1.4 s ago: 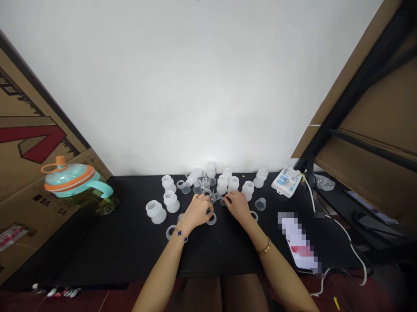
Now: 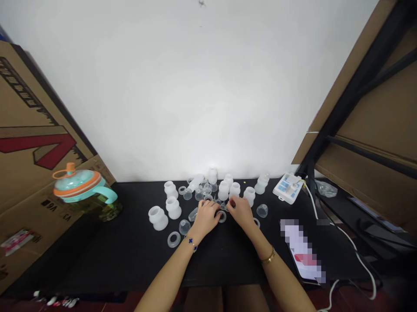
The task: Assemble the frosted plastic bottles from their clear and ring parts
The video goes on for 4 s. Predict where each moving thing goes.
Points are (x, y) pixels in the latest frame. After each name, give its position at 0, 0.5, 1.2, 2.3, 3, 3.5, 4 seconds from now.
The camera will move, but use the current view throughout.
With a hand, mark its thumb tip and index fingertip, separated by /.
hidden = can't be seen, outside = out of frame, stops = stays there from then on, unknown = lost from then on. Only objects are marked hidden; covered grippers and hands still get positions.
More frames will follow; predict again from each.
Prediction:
frosted plastic collar ring: (222, 217) (221, 217) (222, 220) (215, 200) (212, 197) (210, 196) (209, 194)
left hand: (220, 213)/(221, 212) (223, 214)/(222, 212) (226, 225)/(225, 214) (219, 202)/(215, 194) (216, 198)/(212, 192) (215, 196)/(211, 192) (211, 193)/(211, 191)
right hand: (230, 203)/(230, 206) (230, 198)/(229, 201) (230, 197)/(229, 201) (229, 195)/(230, 197) (223, 204)/(225, 198) (222, 204)/(223, 199) (225, 197)/(224, 198)

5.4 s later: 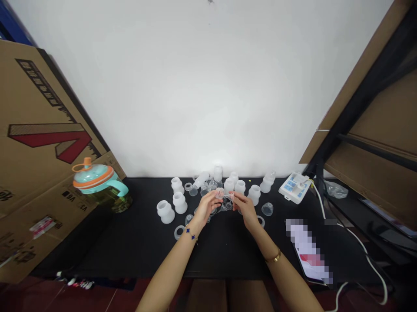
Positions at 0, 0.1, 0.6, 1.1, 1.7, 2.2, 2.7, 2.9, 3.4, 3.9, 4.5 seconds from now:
frosted plastic collar ring: (220, 194) (220, 194) (224, 196) (226, 198) (228, 198) stops
left hand: (217, 191)/(219, 193) (217, 191)/(219, 193) (222, 195)/(223, 191) (226, 199)/(225, 194) (228, 203)/(225, 196) (229, 204)/(226, 196) (229, 204)/(226, 196) (229, 204)/(227, 197) (228, 201)/(227, 197) stops

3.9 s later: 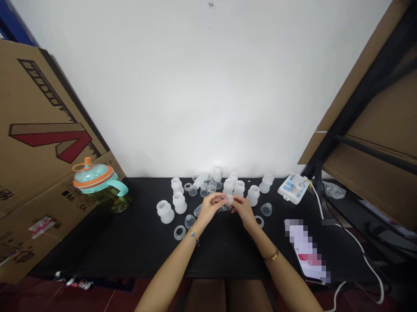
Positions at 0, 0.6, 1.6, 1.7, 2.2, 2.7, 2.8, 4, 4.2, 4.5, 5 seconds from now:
left hand: (228, 200)/(227, 197) (227, 199)/(226, 197) (221, 194)/(223, 194) (222, 194)/(223, 192) (228, 201)/(228, 198) (224, 201)/(225, 202) (224, 201)/(224, 202) (224, 203)/(221, 205) stops

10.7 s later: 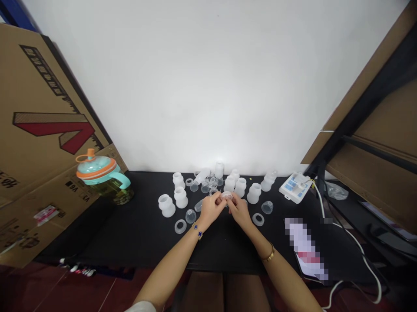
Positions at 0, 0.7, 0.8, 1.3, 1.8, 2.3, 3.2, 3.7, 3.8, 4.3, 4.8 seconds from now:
left hand: (225, 198)/(220, 205) (224, 197)/(223, 203) (224, 197)/(222, 203) (224, 198)/(222, 202) (224, 198)/(222, 203) (224, 197)/(223, 198) (224, 198)/(222, 200) (224, 199)/(221, 201) (224, 199)/(221, 201) (225, 199)/(221, 202) (225, 193)/(224, 195)
right hand: (227, 198)/(227, 203) (228, 197)/(226, 202) (227, 197)/(225, 201) (226, 197)/(224, 201) (227, 197)/(225, 202) (229, 196)/(228, 193) (226, 197)/(226, 195) stops

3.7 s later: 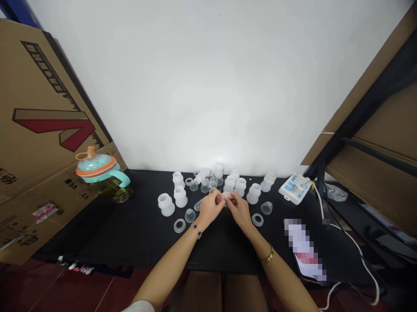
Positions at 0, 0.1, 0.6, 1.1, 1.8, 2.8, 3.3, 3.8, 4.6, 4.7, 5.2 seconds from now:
left hand: (223, 199)/(221, 201) (224, 199)/(221, 201) (224, 198)/(221, 202) (224, 193)/(223, 195) (224, 194)/(224, 193) (225, 195)/(222, 196) (226, 196)/(224, 195) (226, 197)/(222, 195) (223, 198)/(219, 198) (223, 198)/(219, 199) (224, 197)/(223, 196)

